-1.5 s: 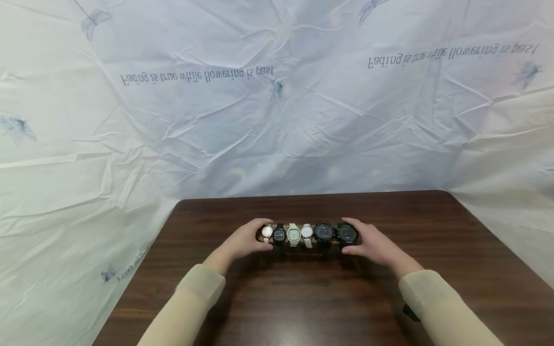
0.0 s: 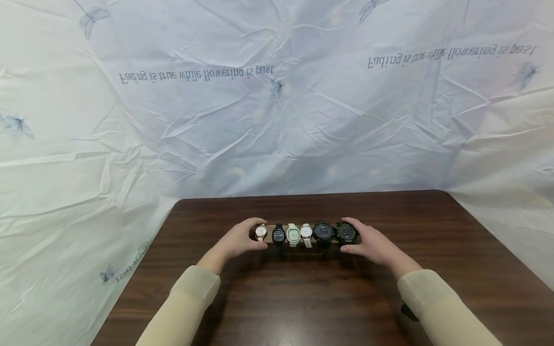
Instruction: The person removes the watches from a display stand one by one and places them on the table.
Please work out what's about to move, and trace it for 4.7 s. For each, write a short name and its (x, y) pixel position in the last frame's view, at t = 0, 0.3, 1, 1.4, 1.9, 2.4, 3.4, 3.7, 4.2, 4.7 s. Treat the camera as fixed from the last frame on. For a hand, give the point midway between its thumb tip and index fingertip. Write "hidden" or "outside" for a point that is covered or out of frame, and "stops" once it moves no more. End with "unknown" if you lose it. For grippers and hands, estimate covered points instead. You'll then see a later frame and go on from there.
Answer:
rose gold watch with pale strap: (261, 232) (260, 232) (257, 233) (257, 233) (252, 235) (246, 238) (244, 241) (247, 247) (255, 257) (265, 270)
left hand: (268, 235) (267, 235) (264, 237) (265, 237) (261, 238) (254, 241) (252, 244) (253, 250) (257, 257) (265, 274)

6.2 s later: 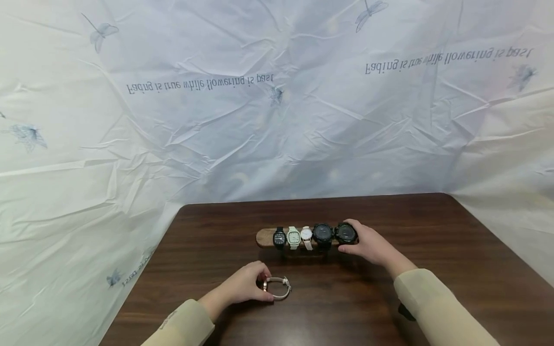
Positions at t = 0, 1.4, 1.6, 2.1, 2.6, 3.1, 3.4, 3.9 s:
left hand: (272, 293) (263, 244) (266, 240) (274, 239) (281, 240) stops

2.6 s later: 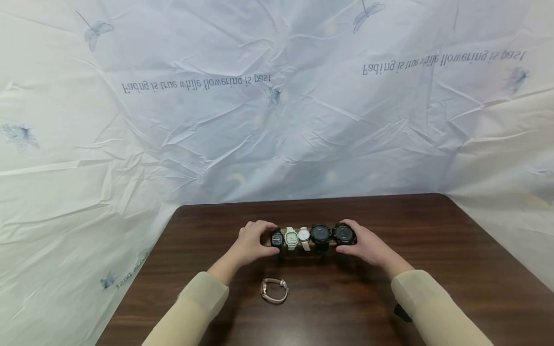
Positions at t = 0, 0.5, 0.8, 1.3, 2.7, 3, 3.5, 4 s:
small black digital watch: (277, 239) (277, 239) (277, 240) (276, 239) (261, 239) stops
left hand: (279, 240) (281, 242) (281, 242) (279, 242) (265, 242) stops

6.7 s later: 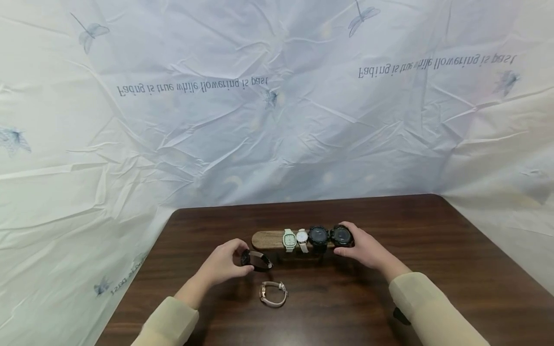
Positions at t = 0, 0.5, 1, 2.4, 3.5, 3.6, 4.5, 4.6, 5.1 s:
small black digital watch: (255, 259) (270, 259) (283, 266) (308, 291) stops
left hand: (252, 263) (263, 261) (275, 270) (301, 292) (302, 291) (301, 288) (292, 267) (292, 264) (287, 250)

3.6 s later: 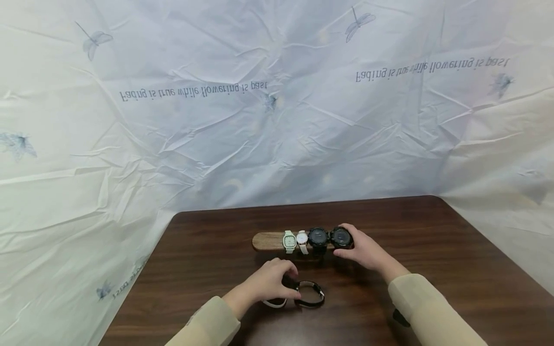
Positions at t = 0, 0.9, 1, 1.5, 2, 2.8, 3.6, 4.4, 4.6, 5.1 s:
pale green digital watch: (289, 241) (289, 241) (289, 241) (289, 241) (289, 241) (289, 241) (288, 241) (280, 241) (277, 241) (266, 241)
left hand: (301, 289) (292, 268) (292, 264) (287, 251) (286, 244) (293, 245) (293, 244) (287, 244) (283, 244) (271, 244)

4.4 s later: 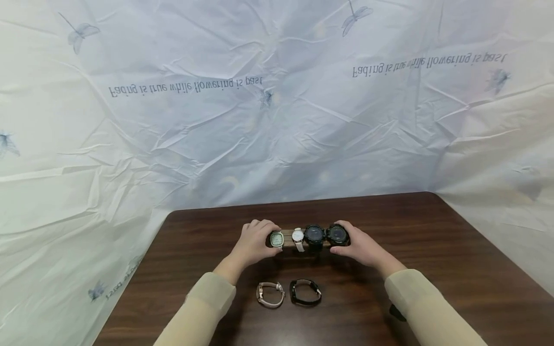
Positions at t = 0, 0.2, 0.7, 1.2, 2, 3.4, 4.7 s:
pale green digital watch: (276, 239) (273, 240) (261, 240) (258, 240) (254, 241) (245, 242) (238, 246)
left hand: (283, 243) (279, 243) (267, 243) (264, 242) (260, 243) (251, 244) (243, 248)

